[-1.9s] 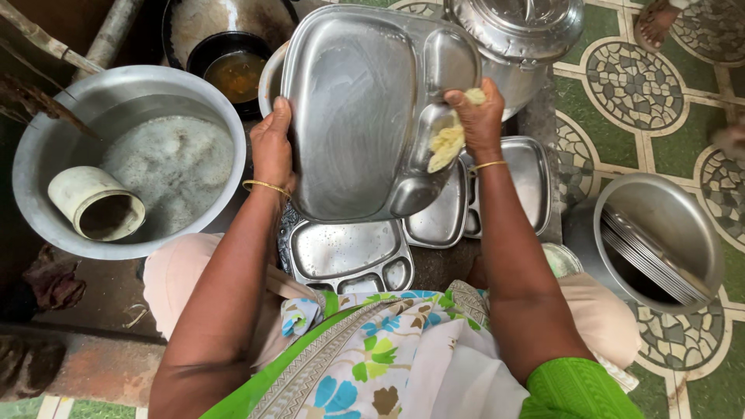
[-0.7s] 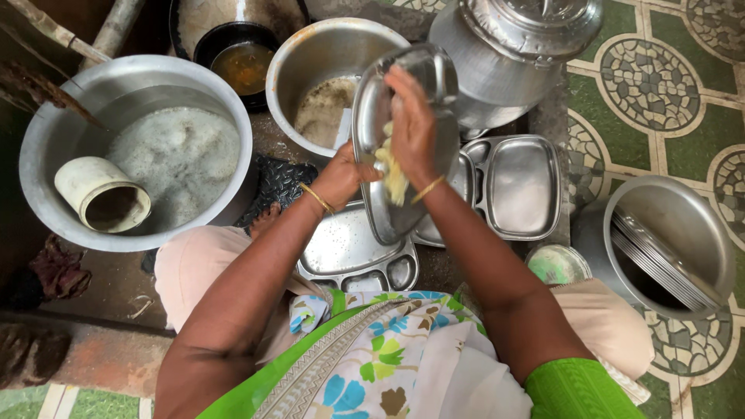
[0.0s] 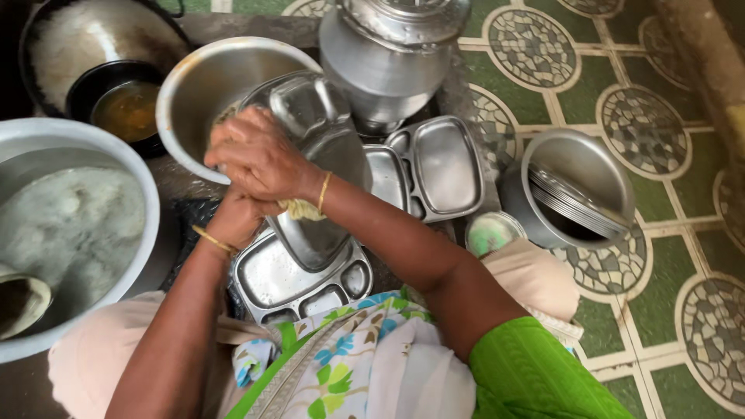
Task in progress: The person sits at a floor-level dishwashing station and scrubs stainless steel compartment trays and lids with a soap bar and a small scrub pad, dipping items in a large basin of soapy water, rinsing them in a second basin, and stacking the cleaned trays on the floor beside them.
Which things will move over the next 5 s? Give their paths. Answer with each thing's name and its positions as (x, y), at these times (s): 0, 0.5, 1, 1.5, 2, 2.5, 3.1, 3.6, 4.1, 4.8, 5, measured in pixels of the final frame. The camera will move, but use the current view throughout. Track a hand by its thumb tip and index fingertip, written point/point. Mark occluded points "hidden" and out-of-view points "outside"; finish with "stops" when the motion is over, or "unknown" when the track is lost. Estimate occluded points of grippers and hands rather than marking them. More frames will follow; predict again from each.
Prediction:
steel compartment tray: (312, 169) (303, 176) (286, 161) (326, 188) (317, 178) (319, 170) (325, 198) (329, 194) (320, 168) (300, 137) (287, 118)
yellow scrub pad: (297, 207) (310, 140) (309, 146) (329, 174) (329, 162) (382, 138) (327, 161) (302, 211) (343, 154) (377, 131) (329, 183)
left hand: (282, 206)/(280, 178) (289, 201)/(283, 165) (266, 210)/(261, 179) (302, 229)/(309, 206) (300, 218)/(301, 185) (282, 217)/(283, 186) (307, 223)/(315, 195) (308, 230)/(318, 206) (296, 180)/(303, 169) (223, 163)/(247, 154) (254, 157)/(269, 169)
right hand: (231, 163)/(219, 158) (361, 82)/(330, 91) (314, 144)/(311, 121) (331, 155)/(324, 128) (328, 150)/(332, 144) (385, 122)/(381, 116) (333, 149)/(325, 118) (298, 196)/(288, 188) (346, 140)/(354, 123) (375, 117)/(386, 104) (335, 162)/(323, 165)

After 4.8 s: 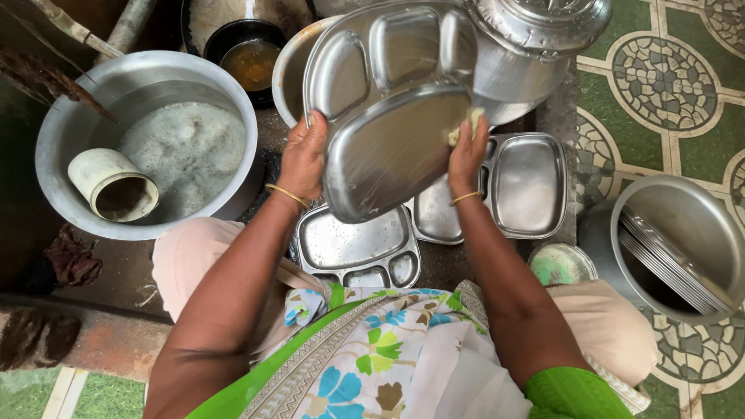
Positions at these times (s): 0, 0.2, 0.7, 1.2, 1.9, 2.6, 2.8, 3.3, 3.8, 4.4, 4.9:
steel compartment tray: (390, 111) (382, 91) (412, 163) (421, 204) (375, 238) (377, 236) (372, 240) (373, 254) stops
steel compartment tray: (436, 207) (436, 207) (436, 207) (439, 187) (441, 175) (454, 176) (464, 180) (478, 209) (512, 180) (438, 154) (405, 157)
yellow scrub pad: (466, 126) (401, 167) (483, 144) (505, 205) (452, 229) (480, 237) (506, 222) (526, 191) (567, 95) (651, 221) (641, 216)
left hand: (313, 117)/(336, 115) (341, 119)/(351, 136) (384, 220)/(429, 198) (389, 275)/(414, 257) (370, 233)/(382, 212) (380, 226)/(392, 211) (387, 217)/(401, 209) (381, 211)/(383, 165) (412, 195)/(425, 176) (350, 187)/(352, 167) (312, 177)/(314, 172)
right hand: (468, 110)/(483, 100) (413, 147)/(401, 148) (488, 104)/(460, 104) (481, 189)/(473, 174) (458, 203)/(468, 208) (495, 213)/(502, 221) (511, 196)/(517, 196) (522, 165)/(515, 164) (566, 78)/(559, 85) (653, 179)/(653, 176) (590, 271)/(596, 269)

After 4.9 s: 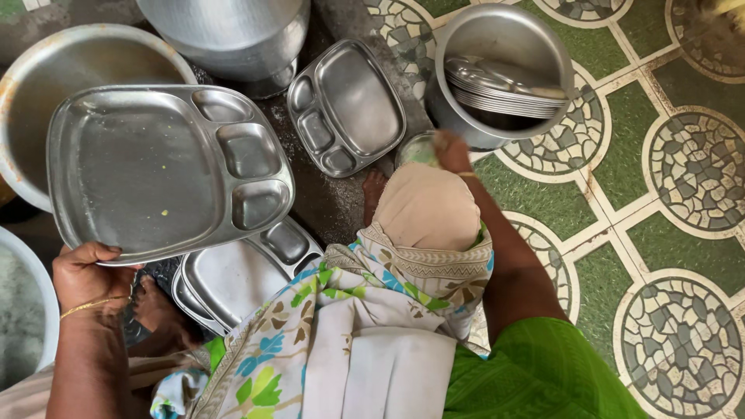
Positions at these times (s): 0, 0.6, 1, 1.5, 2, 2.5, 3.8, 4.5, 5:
steel compartment tray: (169, 172) (213, 143) (228, 116) (231, 128) (202, 132) (83, 106) (137, 107) (88, 123) (134, 85)
yellow scrub pad: (430, 71) (420, 71) (207, 129) outside (124, 6) (140, 203) (114, 185) (210, 142) (251, 109)
left hand: (109, 252)/(107, 245) (161, 215)/(152, 200) (184, 202)/(169, 174) (205, 222)/(168, 167) (186, 223)/(145, 162) (27, 192)/(34, 159) (76, 176)/(56, 143) (2, 205)/outside (88, 200)/(29, 169)
right hand: (440, 141)/(444, 136) (417, 68)/(414, 52) (212, 127)/(181, 91) outside outside (150, 198)/(135, 190) (127, 201)/(108, 182) (203, 152)/(197, 121) (229, 96)/(227, 83)

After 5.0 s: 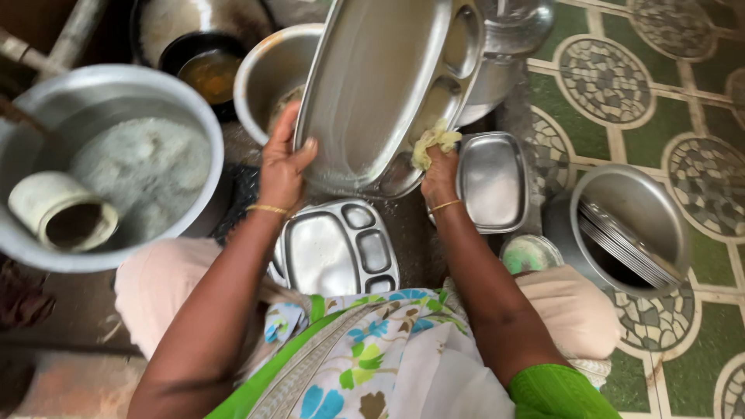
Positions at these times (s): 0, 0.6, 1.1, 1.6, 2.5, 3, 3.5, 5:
steel compartment tray: (387, 87) (367, 152) (392, 184) (388, 177) (379, 163) (381, 168) (392, 170) (333, 98)
yellow scrub pad: (433, 144) (452, 133) (439, 130) (429, 126) (317, 151) (467, 114) (472, 92) (346, 196)
left hand: (315, 143)/(299, 101) (296, 183)/(307, 151) (346, 207)/(356, 145) (337, 204)/(351, 136) (320, 196)/(327, 152) (317, 202)/(327, 146) (328, 204)/(344, 132) (230, 113)/(267, 100)
right hand: (427, 127)/(429, 118) (448, 121)/(454, 113) (440, 123)/(473, 108) (412, 138)/(425, 114) (325, 153)/(332, 141) (458, 108)/(474, 103) (467, 88)/(474, 78) (354, 203)/(346, 199)

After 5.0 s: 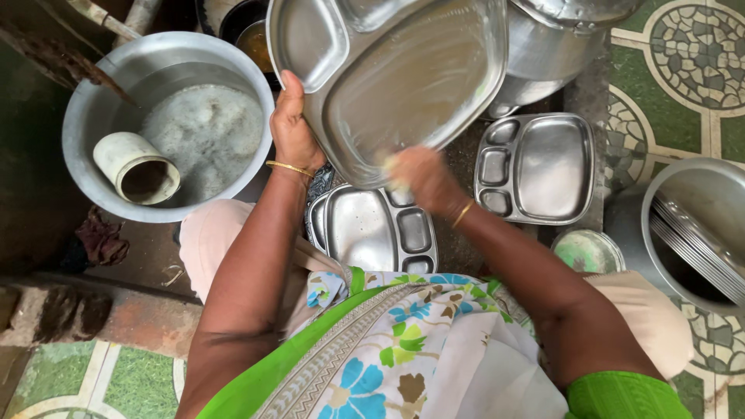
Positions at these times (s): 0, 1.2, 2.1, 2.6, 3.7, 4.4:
steel compartment tray: (390, 64) (435, 129) (436, 92) (409, 96) (435, 128) (429, 121)
yellow scrub pad: (393, 171) (531, 103) (570, 109) (426, 116) (528, 31) (489, 48)
left hand: (284, 76)/(322, 65) (366, 112)/(379, 87) (339, 110)/(348, 87) (383, 159)/(391, 127) (377, 200)/(399, 174) (375, 188)/(392, 159)
right hand: (402, 180)/(393, 175) (527, 82)/(536, 77) (552, 87)/(550, 72) (438, 111)/(442, 74) (521, 33)/(517, 29) (492, 26)/(494, 17)

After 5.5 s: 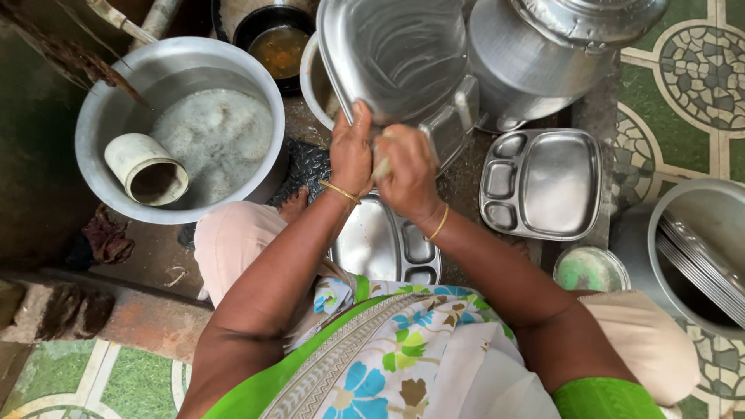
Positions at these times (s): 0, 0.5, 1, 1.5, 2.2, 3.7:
steel compartment tray: (398, 72) (402, 72) (385, 75) (399, 86) (424, 85) (434, 199)
yellow scrub pad: (382, 165) (423, 153) (414, 180) (412, 169) (513, 129) (448, 143)
left hand: (357, 103)/(370, 98) (327, 82)/(345, 70) (321, 83)/(338, 79) (335, 92)/(346, 92) (359, 106)/(367, 95) (429, 173)/(436, 161)
right hand: (384, 163)/(382, 147) (429, 159)/(418, 148) (407, 176)/(402, 162) (404, 175)/(410, 147) (514, 106)/(503, 104) (446, 135)/(468, 115)

